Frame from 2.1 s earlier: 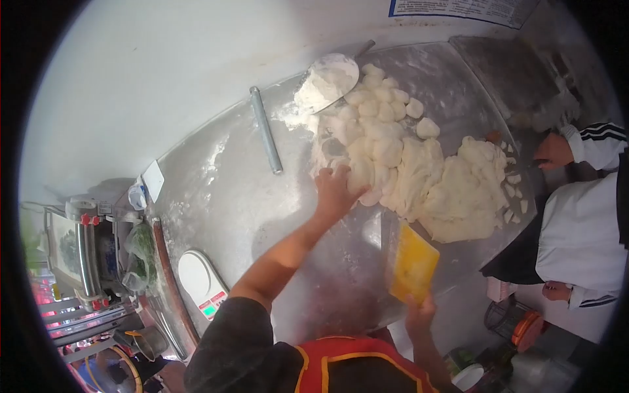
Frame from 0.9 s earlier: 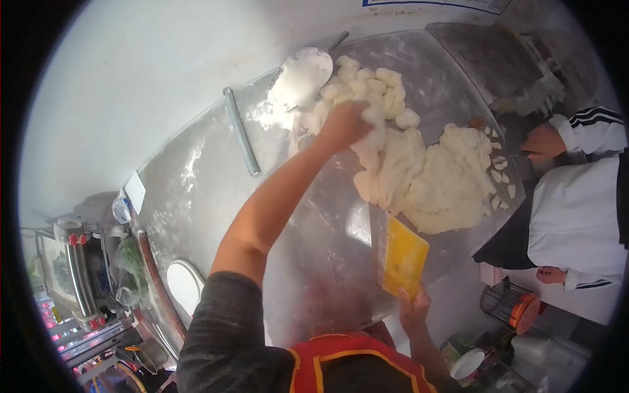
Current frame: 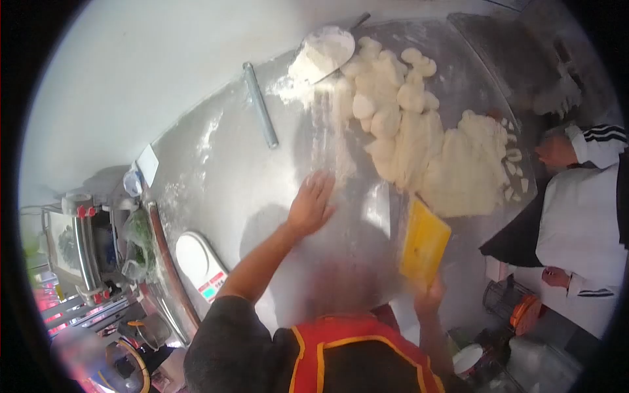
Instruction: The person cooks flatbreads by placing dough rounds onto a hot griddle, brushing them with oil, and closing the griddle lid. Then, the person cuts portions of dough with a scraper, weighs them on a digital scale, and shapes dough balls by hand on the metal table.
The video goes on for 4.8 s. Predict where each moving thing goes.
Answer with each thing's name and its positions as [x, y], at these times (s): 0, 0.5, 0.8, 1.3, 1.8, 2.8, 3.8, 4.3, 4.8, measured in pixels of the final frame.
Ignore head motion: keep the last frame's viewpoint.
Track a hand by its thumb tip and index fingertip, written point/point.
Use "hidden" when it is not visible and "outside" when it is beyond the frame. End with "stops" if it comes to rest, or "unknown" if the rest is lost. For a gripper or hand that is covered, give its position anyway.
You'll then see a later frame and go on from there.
yellow dough scraper: [423, 241] [416, 263] [396, 256] [396, 253] [428, 240] [505, 191] [504, 210] [436, 203] [526, 224]
left hand: [331, 200]/[329, 174] [335, 240]/[332, 217] [282, 243]/[279, 224] [205, 279]/[194, 274] [263, 266]/[238, 256] [477, 223]/[491, 209] [463, 240]/[476, 224] [451, 245]/[460, 231] [458, 243]/[472, 225]
right hand: [422, 274]/[425, 263] [420, 294]/[426, 283] [401, 274]/[409, 266] [397, 269]/[406, 263] [438, 259]/[446, 244] [518, 204]/[516, 194] [521, 218]/[519, 209] [454, 210]/[453, 202] [522, 236]/[527, 221]

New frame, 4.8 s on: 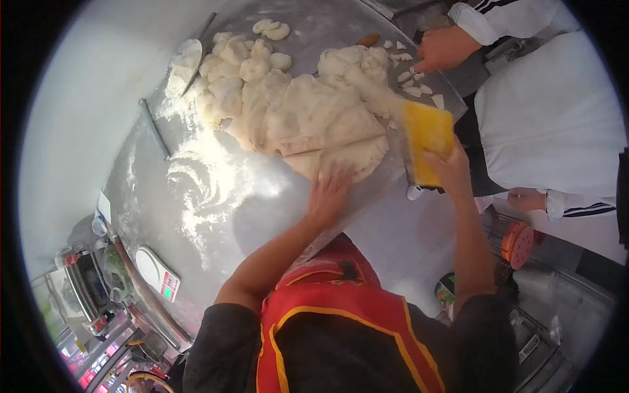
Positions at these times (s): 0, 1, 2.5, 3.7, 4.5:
yellow dough scraper: [428, 142] [291, 216] [197, 243] [180, 235] [136, 303]
long strip of dough: [339, 160] [242, 195] [179, 233] hidden [170, 235]
left hand: [344, 189]/[351, 164] [268, 211]/[259, 184] [207, 247]/[184, 239] [156, 280]/[145, 277] [162, 302]/[157, 300]
right hand: [423, 158]/[430, 139] [292, 215]/[300, 179] [211, 247]/[188, 218] [186, 229]/[156, 218] [141, 298]/[118, 294]

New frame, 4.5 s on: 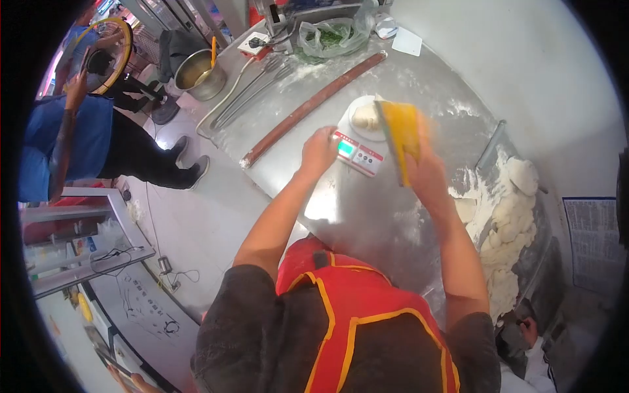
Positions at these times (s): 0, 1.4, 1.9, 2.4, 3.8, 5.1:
yellow dough scraper: [398, 138] [436, 228] [424, 189] [468, 218] [471, 215] [431, 209]
squarish dough portion: [366, 119] [366, 119] [366, 119] [387, 111] [446, 133] [446, 133]
small dough scrap: hidden [395, 200] [362, 139] [404, 189] [404, 189] [359, 193]
left hand: [339, 142]/[335, 130] [397, 196]/[393, 191] [372, 142]/[368, 136] [392, 120]/[389, 100] [375, 118]/[367, 109] [361, 200]/[364, 184]
right hand: [413, 157]/[424, 115] [440, 243]/[462, 213] [431, 206]/[449, 172] [466, 235]/[493, 213] [473, 226]/[489, 203] [434, 224]/[449, 196]

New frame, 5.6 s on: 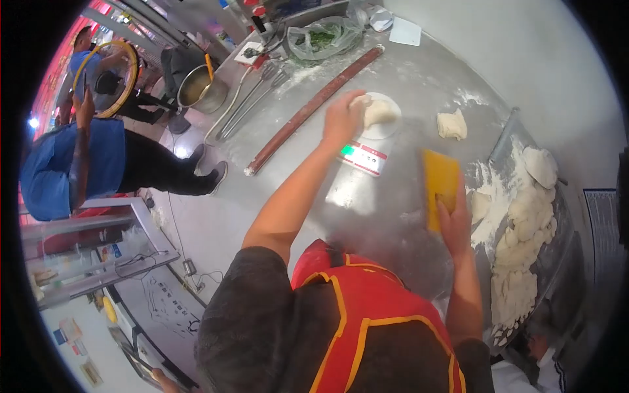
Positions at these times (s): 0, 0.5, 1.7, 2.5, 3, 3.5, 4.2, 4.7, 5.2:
yellow dough scraper: [440, 189] [490, 221] [448, 214] [430, 184] [459, 228] [438, 223] [407, 142] [363, 118] [458, 230]
long strip of dough: [479, 206] hidden [426, 189] [430, 184] stops
left hand: [362, 109]/[360, 97] [425, 172]/[429, 155] [418, 192]/[412, 179] [377, 120]/[380, 106] [395, 216]/[400, 207] [389, 208]/[396, 201] [368, 126]/[354, 119] [356, 128]/[351, 126] [397, 189]/[400, 179]
right hand: [445, 203]/[463, 170] [489, 235]/[515, 215] [452, 232]/[474, 205] [431, 203]/[447, 176] [458, 241]/[483, 215] [440, 238]/[464, 211] [426, 169]/[428, 134] [394, 146]/[372, 115] [462, 246]/[482, 216]

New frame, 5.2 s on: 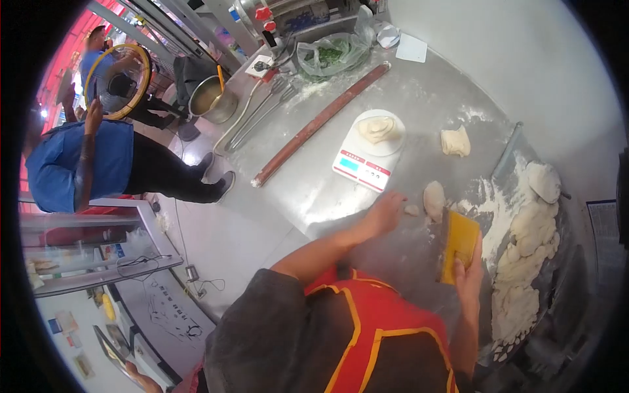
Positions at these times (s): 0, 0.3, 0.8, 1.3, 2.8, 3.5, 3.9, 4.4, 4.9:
yellow dough scraper: [458, 246] [463, 248] [453, 226] [454, 229] [457, 245] [459, 246] [451, 240] stops
oblong folded dough portion: [378, 129] [378, 129] [388, 129] [426, 167] [419, 166] [428, 158] [389, 128] [381, 131] [386, 127]
left hand: [399, 205]/[402, 195] [350, 119]/[348, 109] [388, 141]/[389, 117] [423, 176]/[427, 152] [401, 203]/[399, 182] [421, 166]/[429, 151] [390, 146]/[386, 118] [410, 214]/[415, 200] [393, 152]/[390, 131]
right hand: [462, 261]/[482, 231] [464, 264]/[487, 239] [454, 245]/[475, 221] [456, 245]/[477, 220] [458, 262]/[482, 238] [459, 263]/[482, 239] [449, 259]/[472, 236] stops

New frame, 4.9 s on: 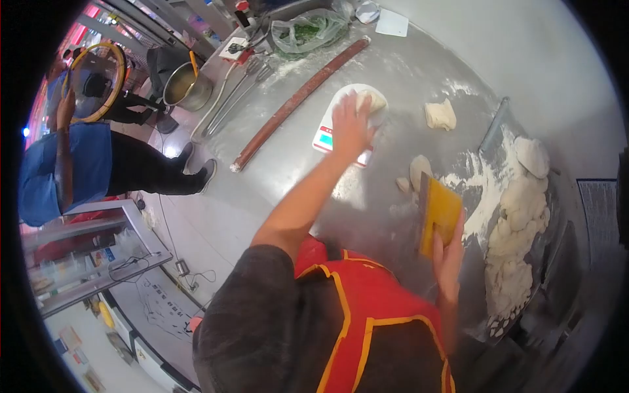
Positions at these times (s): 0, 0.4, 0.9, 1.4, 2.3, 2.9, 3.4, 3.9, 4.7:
yellow dough scraper: [438, 214] [441, 212] [437, 221] [415, 217] [421, 221] [424, 220] [423, 213] [427, 210] [422, 196]
oblong folded dough portion: [368, 101] [411, 123] [405, 138] [405, 138] [405, 138] [416, 137] [366, 94] [359, 103] [359, 103]
left hand: [375, 126]/[371, 105] [408, 133]/[408, 113] [367, 179]/[368, 159] [364, 169]/[363, 156] [363, 172]/[364, 153] [412, 145]/[421, 128] [364, 103]/[363, 85] [332, 109]/[330, 96] [332, 129]/[324, 114]
right hand: [440, 235]/[464, 208] [443, 233]/[466, 207] [438, 239]/[458, 211] [422, 236]/[439, 207] [424, 239]/[443, 208] [427, 238]/[446, 207] [427, 232]/[445, 202] [429, 229]/[446, 199] [426, 215]/[443, 186]

